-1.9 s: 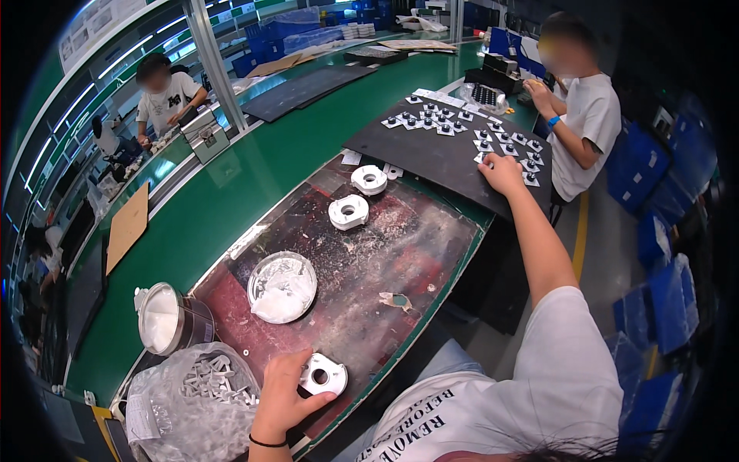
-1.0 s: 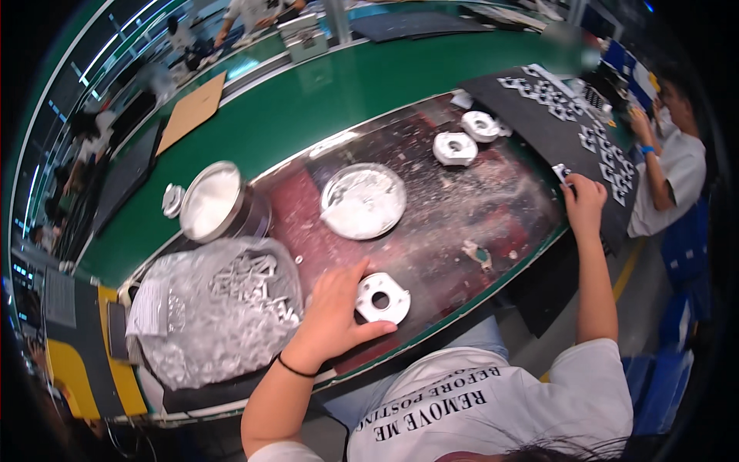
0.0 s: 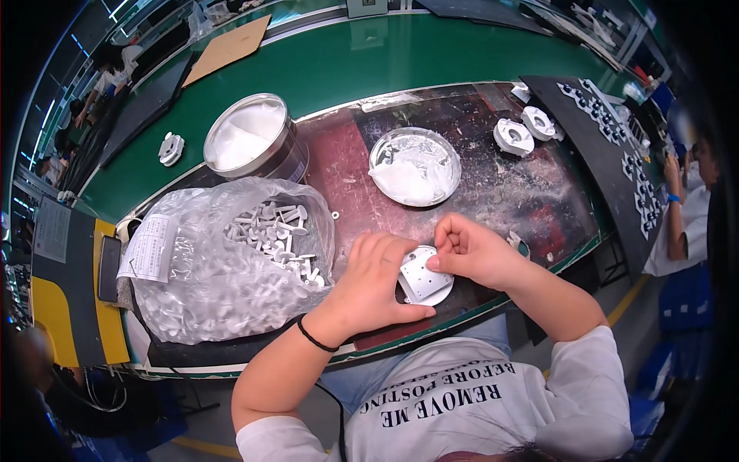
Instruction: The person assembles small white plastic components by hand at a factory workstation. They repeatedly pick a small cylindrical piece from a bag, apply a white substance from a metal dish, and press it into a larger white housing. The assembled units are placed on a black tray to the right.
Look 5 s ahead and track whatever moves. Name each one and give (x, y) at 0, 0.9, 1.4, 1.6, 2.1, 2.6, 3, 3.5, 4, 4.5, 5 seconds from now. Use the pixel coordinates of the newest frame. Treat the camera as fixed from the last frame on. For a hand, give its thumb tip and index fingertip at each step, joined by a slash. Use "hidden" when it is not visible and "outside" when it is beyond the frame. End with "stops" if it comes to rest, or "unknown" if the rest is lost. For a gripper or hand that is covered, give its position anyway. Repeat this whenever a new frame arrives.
white plastic gear pin: hidden hidden hidden hidden (334, 223) (440, 188) (453, 173) (453, 178) (455, 175) (468, 177) (417, 236)
left hand: (424, 310)/(415, 244) (370, 279)/(351, 221) (295, 227)/(296, 223) (300, 231)/(299, 224) (319, 215)/(328, 196) (385, 255)/(394, 233) (380, 257)/(392, 234) (377, 257)/(390, 237) (375, 257)/(388, 237) (403, 291)/(392, 221) (421, 305)/(395, 200)
right hand: (429, 263)/(434, 245) (474, 242)/(477, 218) (498, 243)/(497, 223) (498, 243)/(497, 227) (460, 252)/(456, 231) (434, 202)/(430, 186) (463, 181)/(458, 171) (466, 187)/(457, 176) (464, 183)/(461, 175) (470, 186)/(457, 187) (422, 250)/(410, 239)

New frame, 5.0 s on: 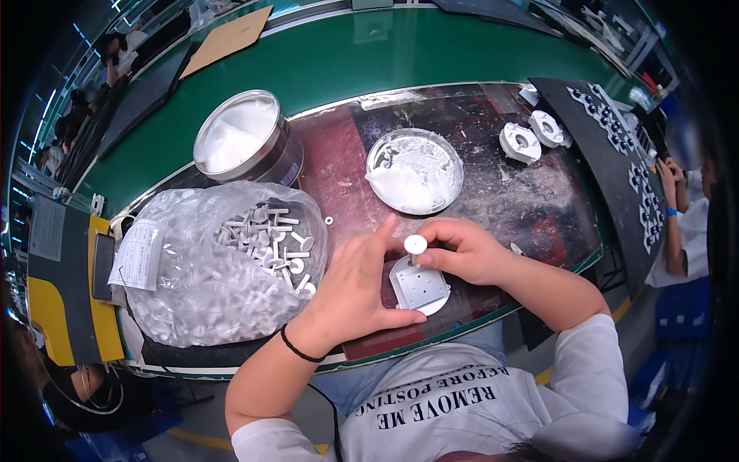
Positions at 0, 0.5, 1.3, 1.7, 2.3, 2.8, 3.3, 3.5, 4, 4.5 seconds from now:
white plastic gear pin: (415, 246) (440, 235) (403, 263) (404, 267) (403, 270) (406, 262) (421, 255) (419, 253) (417, 255) (413, 261)
left hand: (415, 316)/(392, 210) (404, 281)/(394, 239) (395, 276)/(405, 269) (397, 278)/(405, 271) (399, 278)/(403, 272) (398, 271)/(407, 261) (411, 327)/(407, 251) (414, 322)/(406, 251) stops
right hand: (419, 262)/(407, 249) (435, 259)/(418, 244) (430, 264)/(407, 247) (428, 260)/(416, 237) (423, 264)/(417, 239) (410, 282)/(397, 261) (423, 270)/(413, 255) stops

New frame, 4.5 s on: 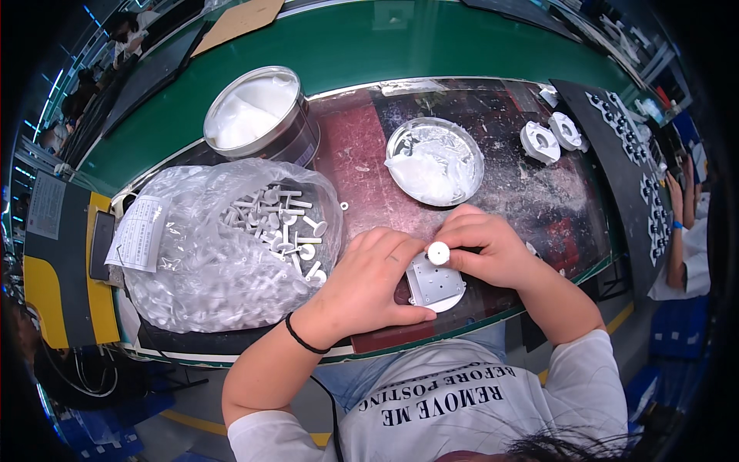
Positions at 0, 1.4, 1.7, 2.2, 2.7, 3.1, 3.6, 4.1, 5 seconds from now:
round white plastic housing: (436, 283) (399, 43) (410, 24) stops
square metal plate: (436, 281) (399, 33) (413, 12) stops
white plastic gear pin: (438, 253) (404, 22) (420, 3) stops
round white plastic housing: (539, 142) (539, 142) (539, 142) (540, 141) (464, 256) (448, 292) stops
left hand: (424, 313)/(425, 244) (416, 267)/(415, 218) (410, 270)/(412, 228) (402, 265)/(407, 232) (426, 310)/(426, 224) (422, 316)/(431, 239) (421, 309)/(434, 238) (421, 308)/(433, 236) (423, 309)/(433, 255)
right hand: (443, 261)/(432, 248) (427, 55)/(426, 58) (495, 99)/(490, 88) (532, 157)/(534, 145) (476, 237)/(448, 246) (455, 278)/(444, 277) (623, 186)/(632, 184) (621, 181)/(633, 186) (601, 199)/(604, 185)

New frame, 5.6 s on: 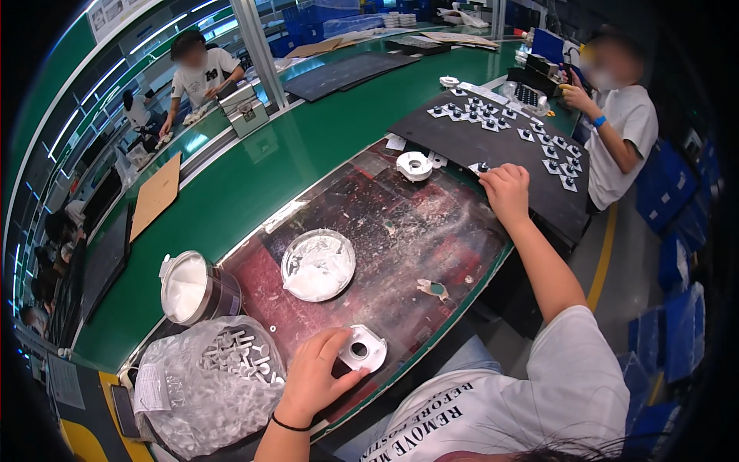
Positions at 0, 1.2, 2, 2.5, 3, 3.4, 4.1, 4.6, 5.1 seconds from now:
square metal plate: (480, 169) (370, 346) (363, 347) stops
left hand: (365, 371)/(346, 331) (379, 372)/(329, 311) (377, 371)/(330, 311) (377, 371)/(329, 310) (374, 370)/(326, 310) (375, 371)/(327, 311) (375, 372)/(330, 313) (332, 360)/(301, 323) (268, 340)/(258, 328)
right hand: (483, 182)/(483, 176) (349, 344)/(360, 316) (385, 359)/(365, 343) (387, 360)/(367, 345) (387, 357)/(366, 339) (395, 375)/(374, 352) (391, 348)/(367, 352) (404, 318)/(390, 314) (368, 287)/(353, 286)

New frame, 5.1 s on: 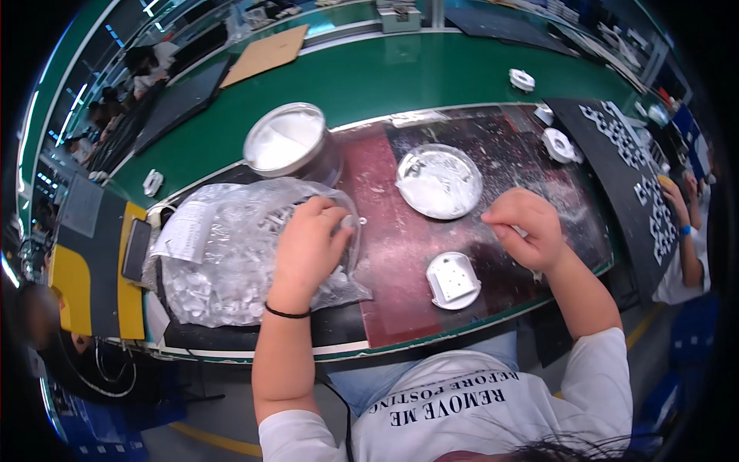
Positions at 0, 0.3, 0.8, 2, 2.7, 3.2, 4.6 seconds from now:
white plastic gear pin: (346, 222) (423, 270) (470, 178) (482, 193) (470, 219) (456, 249) (457, 263)
left hand: (352, 232)/(348, 215) (443, 276)/(443, 248) (409, 256)/(403, 224) (405, 262)/(407, 245) (441, 328)/(433, 230) (445, 323)/(435, 226) (447, 325)/(440, 231)
right hand: (497, 232)/(488, 223) (454, 257)/(447, 231) (473, 201)/(472, 190) (486, 207)/(483, 202) (471, 241)/(461, 234) (458, 269)/(448, 258) (465, 268)/(453, 257)

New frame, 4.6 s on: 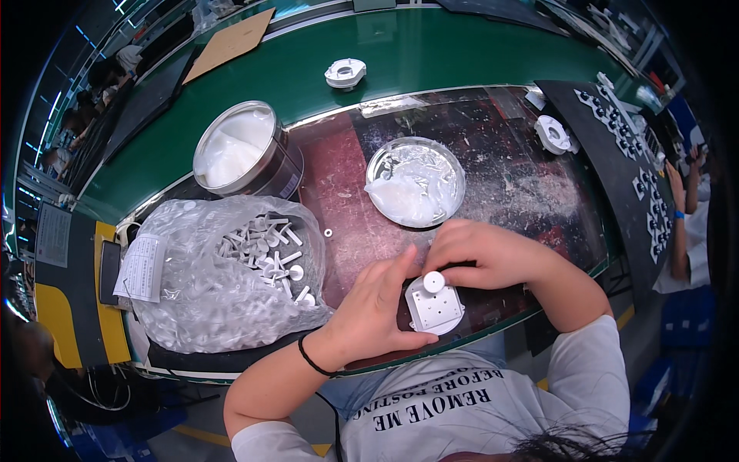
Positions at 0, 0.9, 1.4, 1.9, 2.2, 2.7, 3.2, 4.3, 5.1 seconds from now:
round white plastic housing: (434, 305) (396, 68) (366, 71) (320, 78) stops
square metal plate: (435, 305) (394, 58) (363, 61) (317, 69) (317, 69) (317, 69) (317, 69) (317, 69) hidden
white plastic gear pin: (433, 282) (393, 42) (361, 47) (323, 57) stops
round white plastic housing: (345, 74) (345, 74) (345, 74) (272, 84) (373, 172) (426, 288) stops
left hand: (427, 337)/(413, 242) (407, 297)/(383, 226) (411, 295)/(402, 229) (389, 282)/(396, 232) (374, 275)/(387, 246) (289, 238)/(287, 225) (292, 244)/(286, 231) (294, 245)/(279, 228) (302, 241)/(291, 223)
right hand: (444, 279)/(429, 268) (417, 67)/(417, 72) (359, 65)/(349, 46) (306, 91)/(302, 78) (410, 164)/(396, 148) (439, 270)/(434, 249) (514, 261)/(509, 247) (603, 140)/(609, 142) (586, 174)/(591, 168)

